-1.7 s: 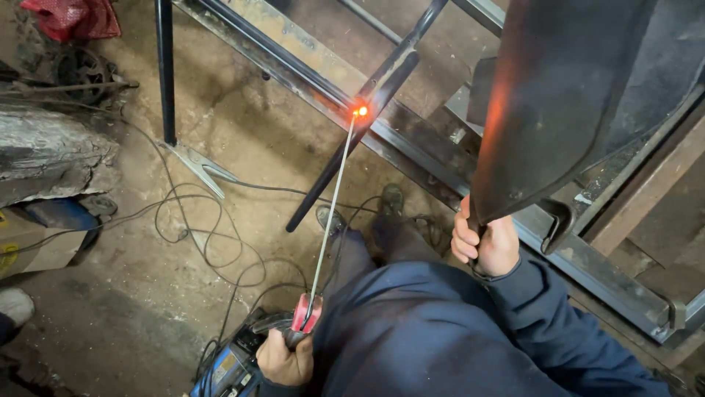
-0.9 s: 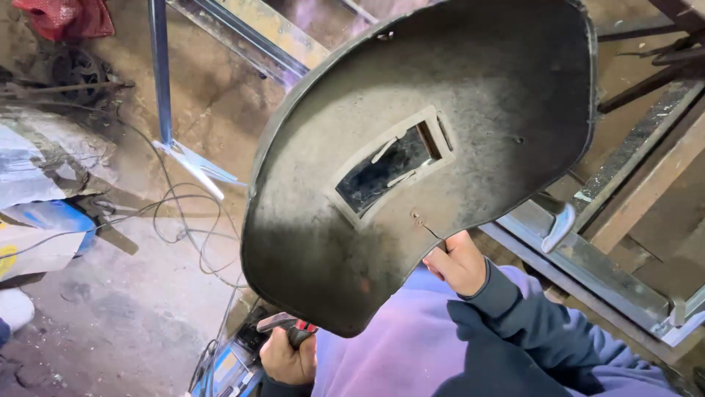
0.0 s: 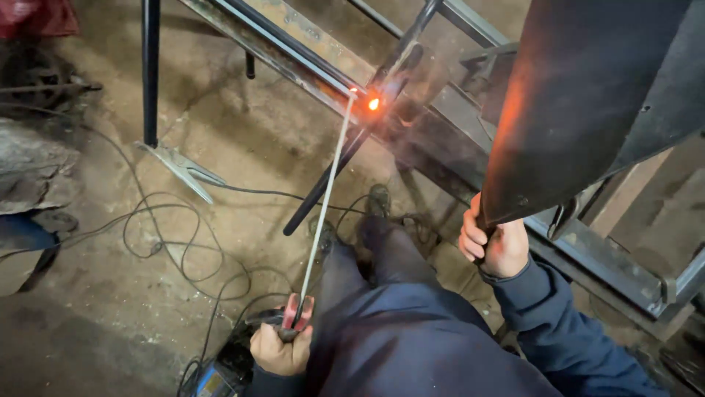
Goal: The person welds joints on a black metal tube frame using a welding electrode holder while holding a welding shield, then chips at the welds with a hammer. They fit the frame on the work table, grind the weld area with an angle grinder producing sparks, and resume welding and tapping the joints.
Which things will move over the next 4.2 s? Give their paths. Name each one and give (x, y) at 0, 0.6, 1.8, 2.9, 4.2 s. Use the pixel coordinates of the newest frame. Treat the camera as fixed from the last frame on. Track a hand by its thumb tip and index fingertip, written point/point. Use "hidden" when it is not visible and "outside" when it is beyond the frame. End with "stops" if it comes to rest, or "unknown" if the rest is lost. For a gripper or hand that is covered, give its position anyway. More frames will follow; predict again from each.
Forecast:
red and black electrode holder: (295, 315) (319, 301) hidden (471, 120) (540, 135)
handheld welding shield: (589, 99) (586, 121) (462, 159) outside (704, 244)
left hand: (310, 319)/(289, 303) (328, 310)/(307, 293) (330, 292)/(327, 276) (459, 170)/(452, 133) (384, 294)/(379, 274)
right hand: (499, 201)/(478, 213) (494, 215)/(473, 222) (448, 254)/(446, 247) (626, 257)/(619, 274) (530, 316)/(541, 337)

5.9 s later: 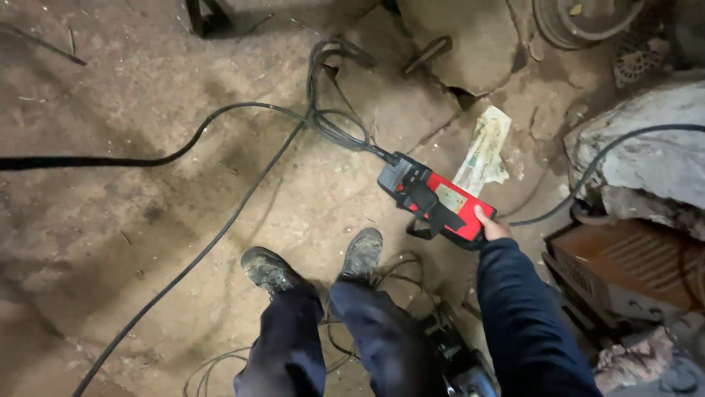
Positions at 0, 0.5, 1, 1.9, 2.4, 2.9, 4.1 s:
right hand: (477, 206)/(480, 207) (452, 248)/(485, 242) (419, 346)/(428, 322) outside outside outside (440, 294)/(443, 278)

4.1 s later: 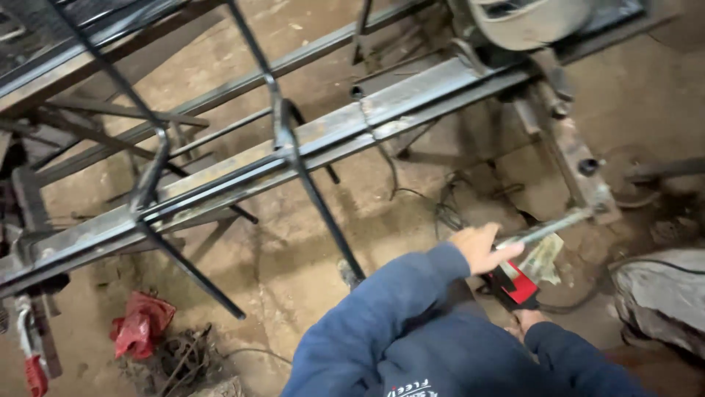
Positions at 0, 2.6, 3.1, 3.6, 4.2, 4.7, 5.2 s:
silver ground clamp: (540, 230) hidden (475, 275) stops
chipping hammer: hidden (50, 369) (286, 242) (280, 233) (285, 231) stops
right hand: (510, 329)/(513, 319) (81, 384)/(95, 379) (286, 275)/(296, 284) (286, 256)/(295, 256) (289, 255)/(300, 260) stops

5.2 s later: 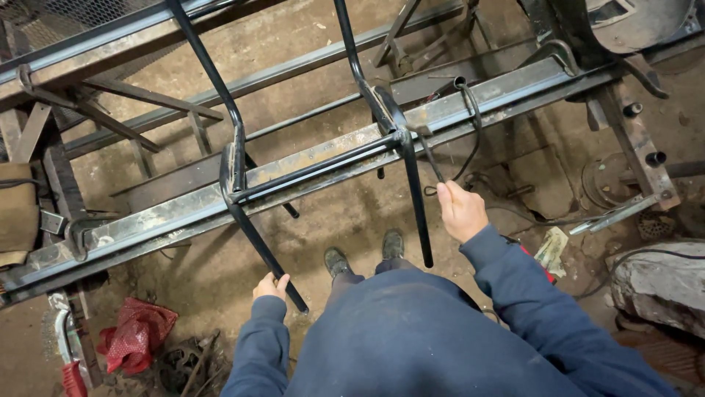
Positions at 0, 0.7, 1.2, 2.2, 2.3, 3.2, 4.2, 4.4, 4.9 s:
chipping hammer: (432, 162) (431, 163) (439, 161) (476, 156) (476, 164) (452, 170) (454, 160) stops
left hand: (287, 274)/(277, 275) (288, 275)/(278, 278) (287, 274)/(277, 275) (282, 280)/(270, 282) (281, 282)/(269, 285) (281, 290)/(270, 295) (288, 288)/(276, 292) stops
right hand: (439, 186)/(445, 196) (440, 188)/(443, 198) (447, 189)/(449, 199) (479, 184)/(473, 207) (482, 188)/(476, 211) (464, 190)/(465, 205) (465, 181)/(465, 193) (461, 185)/(463, 196) (467, 185)/(466, 191)

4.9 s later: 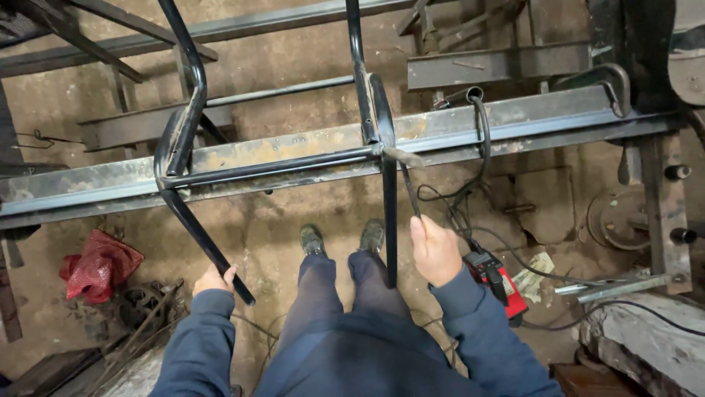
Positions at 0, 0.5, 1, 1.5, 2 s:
chipping hammer: (411, 189) (415, 184) (443, 232) (406, 248) (409, 245)
left hand: (235, 269)/(224, 271) (235, 272)/(225, 273) (235, 305)/(216, 315) (216, 256)/(207, 267) (215, 252)/(214, 257)
right hand: (419, 225)/(421, 228) (420, 222)/(421, 237) (412, 254)/(429, 264) (385, 263)/(400, 244) (393, 258)/(406, 268)

